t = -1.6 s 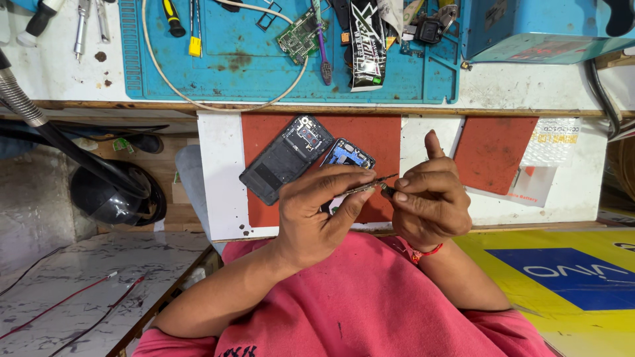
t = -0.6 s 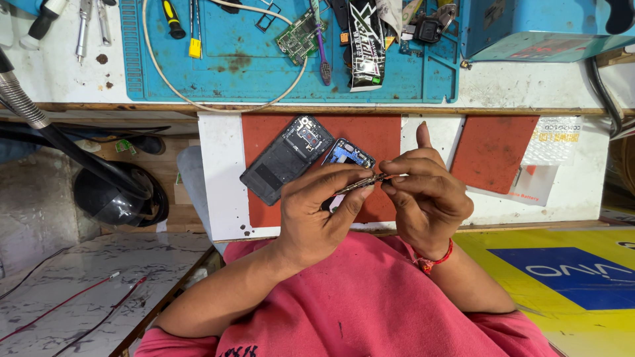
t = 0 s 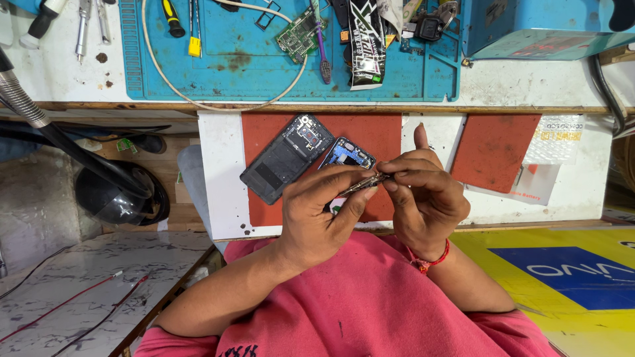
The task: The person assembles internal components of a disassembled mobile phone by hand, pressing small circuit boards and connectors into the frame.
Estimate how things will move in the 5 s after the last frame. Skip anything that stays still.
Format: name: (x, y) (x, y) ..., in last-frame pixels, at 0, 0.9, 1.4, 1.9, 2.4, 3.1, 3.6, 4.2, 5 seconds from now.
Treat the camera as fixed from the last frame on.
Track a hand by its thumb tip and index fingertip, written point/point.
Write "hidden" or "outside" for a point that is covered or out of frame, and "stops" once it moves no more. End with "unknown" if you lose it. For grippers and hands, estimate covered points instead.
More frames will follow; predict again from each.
phone motherboard with camera modules: (369, 182) (365, 187) (363, 193) (368, 193) (368, 193) (361, 186) (354, 179) (408, 151) (391, 170)
open phone frame with battery: (339, 172) (339, 172) (339, 172) (339, 172) (339, 172) (339, 172) (339, 172) (339, 172) (336, 193)
left hand: (370, 188)/(372, 171) (369, 192)/(369, 175) (371, 196)/(369, 178) (373, 202)/(372, 183) (372, 202)/(372, 181) (367, 190)/(366, 175) (359, 186)/(361, 173) (322, 177)/(313, 155) (341, 217)/(316, 169)
right hand: (387, 178)/(399, 177) (388, 182)/(410, 172) (387, 185)/(417, 178) (391, 189)/(422, 180) (392, 188)/(418, 185) (383, 182)/(412, 176) (376, 178)/(399, 162) (429, 158)/(449, 145) (415, 173)/(431, 157)

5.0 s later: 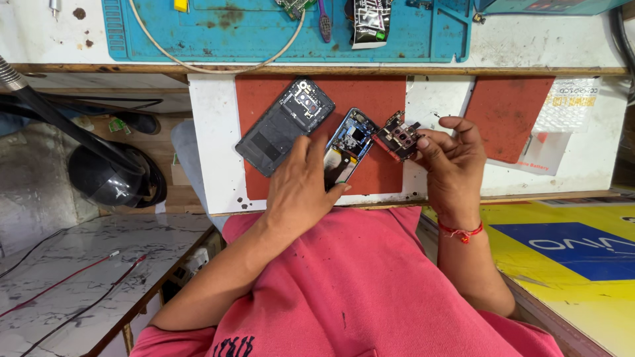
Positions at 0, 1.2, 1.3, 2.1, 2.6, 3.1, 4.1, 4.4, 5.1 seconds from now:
phone motherboard with camera modules: (400, 137) (374, 130) (373, 132) (369, 131) (374, 133) (375, 139) (367, 126) (371, 126) (375, 126)
open phone frame with battery: (343, 155) (359, 151) (359, 151) (361, 151) (364, 153) (362, 156) (356, 147) (357, 145) (361, 148)
left hand: (347, 188)/(321, 136) (355, 172)/(351, 150) (355, 172)/(352, 150) (354, 173)/(349, 151) (358, 177)/(353, 157) (359, 179)/(353, 161) (355, 118)/(342, 107) (355, 117)/(344, 107) (356, 124)/(352, 119)
right hand: (427, 139)/(444, 122) (404, 127)/(411, 114) (404, 127)/(411, 113) (394, 127)/(425, 106) (401, 115)/(393, 109) (392, 122)/(388, 116) (388, 122)/(382, 109) (389, 126)/(392, 105) (400, 126)/(405, 117)

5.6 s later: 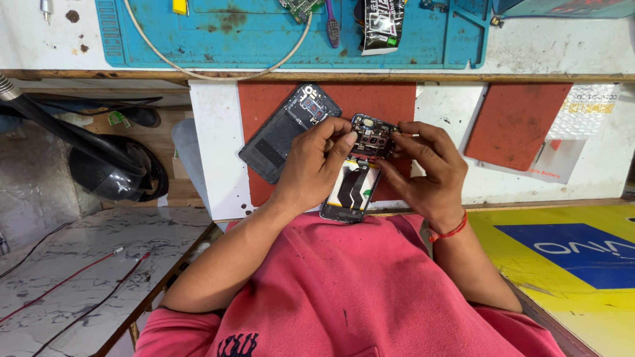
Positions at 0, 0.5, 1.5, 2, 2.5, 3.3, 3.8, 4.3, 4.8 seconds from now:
phone motherboard with camera modules: (372, 138) (374, 139) (374, 139) (373, 140) (374, 142) (378, 140) (375, 142) (376, 146) (409, 135)
left hand: (352, 137)/(349, 134) (351, 163)/(359, 125) (352, 165)/(352, 120) (355, 164)/(352, 121) (356, 168)/(354, 122) (353, 163)/(341, 147) (350, 164)/(344, 144) (354, 169)/(349, 144) (343, 167)/(348, 152)
right hand: (380, 160)/(395, 132) (383, 162)/(399, 135) (384, 163)/(398, 138) (380, 165)/(390, 126) (383, 165)/(385, 127) (395, 166)/(393, 134) (391, 157)/(405, 144) (391, 162)/(410, 139) (422, 148)/(433, 135)

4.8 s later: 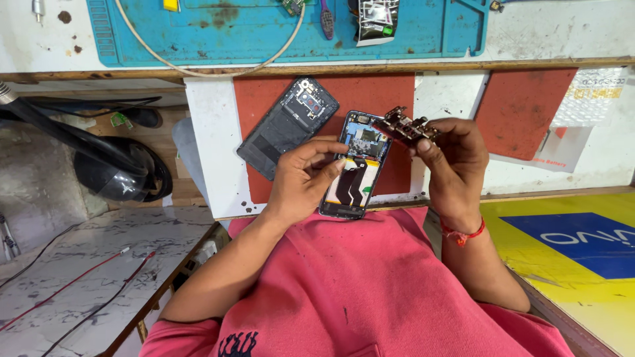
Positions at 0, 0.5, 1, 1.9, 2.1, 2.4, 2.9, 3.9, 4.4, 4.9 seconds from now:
phone motherboard with camera modules: (408, 128) (380, 132) (371, 139) (371, 143) (368, 143) (367, 148) (376, 152) (372, 151) (377, 151) (372, 158)
open phone frame with battery: (356, 165) (357, 164) (361, 165) (361, 170) (359, 169) (358, 173) (363, 175) stops
left hand: (341, 164)/(347, 148) (343, 163)/(348, 151) (346, 166)/(338, 144) (351, 144)/(361, 142) (348, 141)/(357, 145) (351, 139)/(354, 145) (364, 142)/(359, 148) (360, 143)/(354, 149) (362, 142)/(355, 149) (357, 149)/(353, 153)
right hand: (421, 142)/(433, 127) (399, 142)/(405, 125) (394, 143)/(399, 127) (396, 132)/(403, 127) (396, 132)/(403, 124) (392, 136)/(406, 119) (391, 135)/(386, 129) (384, 137)/(383, 127) (392, 143)/(386, 121) (382, 147)/(384, 130)

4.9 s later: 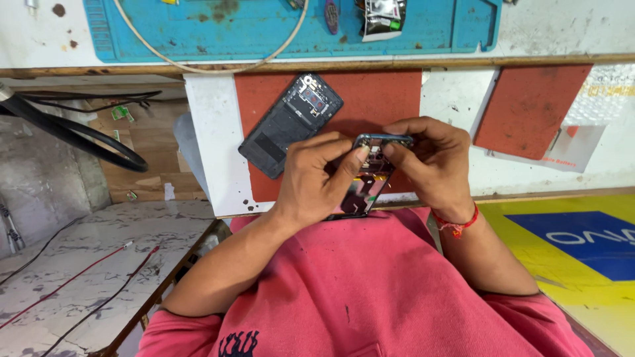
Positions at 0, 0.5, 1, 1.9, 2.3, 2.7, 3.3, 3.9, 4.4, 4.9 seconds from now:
phone motherboard with camera modules: (378, 158) (381, 156) (385, 158) (364, 143) (366, 132) (389, 110) (382, 110) (382, 128) (360, 141) (362, 142)
open phone frame with battery: (369, 178) (370, 175) (373, 177) (358, 169) (364, 161) (380, 141) (376, 144) (376, 156) (358, 167) (358, 169)
left hand: (364, 149)/(359, 153) (368, 147)/(367, 151) (372, 151)/(368, 154) (342, 135)/(349, 146) (345, 134)/(351, 137) (351, 144)/(363, 130) (350, 150)/(357, 137) (355, 165)/(361, 154) (352, 151)/(356, 138) (357, 151)/(352, 145)
right hand: (389, 147)/(391, 129) (391, 146)/(396, 130) (393, 147)/(397, 131) (392, 150)/(388, 120) (391, 140)/(398, 101) (412, 128)/(423, 86) (405, 142)/(405, 109) (401, 148)/(404, 127) (385, 163)/(381, 139) (386, 164)/(380, 142)

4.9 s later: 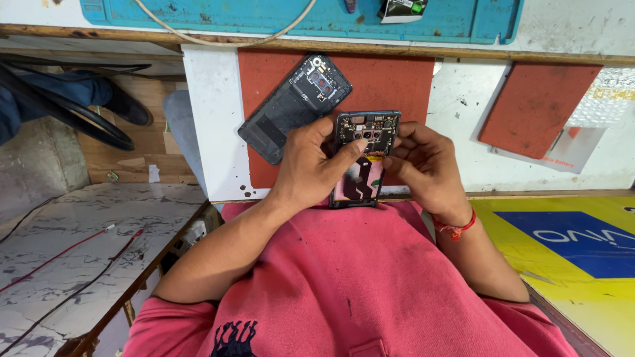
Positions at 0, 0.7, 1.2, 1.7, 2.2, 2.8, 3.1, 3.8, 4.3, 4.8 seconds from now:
phone motherboard with camera modules: (367, 134) (367, 137) (370, 136) (376, 137) (379, 142) (376, 140) (371, 138) stops
left hand: (362, 142)/(358, 136) (362, 146)/(354, 141) (360, 146)/(357, 142) (358, 158)/(357, 151) (359, 163)/(360, 155) (358, 161)/(359, 153) (351, 159)/(355, 156) (360, 155)/(359, 144) (369, 158)/(361, 140) (368, 157)/(363, 141)
right hand: (389, 157)/(384, 135) (384, 154)/(385, 141) (376, 157)/(382, 141) (385, 156)/(389, 139) (384, 157)/(392, 146) (382, 159)/(387, 141) (380, 158)/(384, 139) (387, 167)/(380, 153) (394, 158)/(399, 140) (381, 156)/(390, 131)

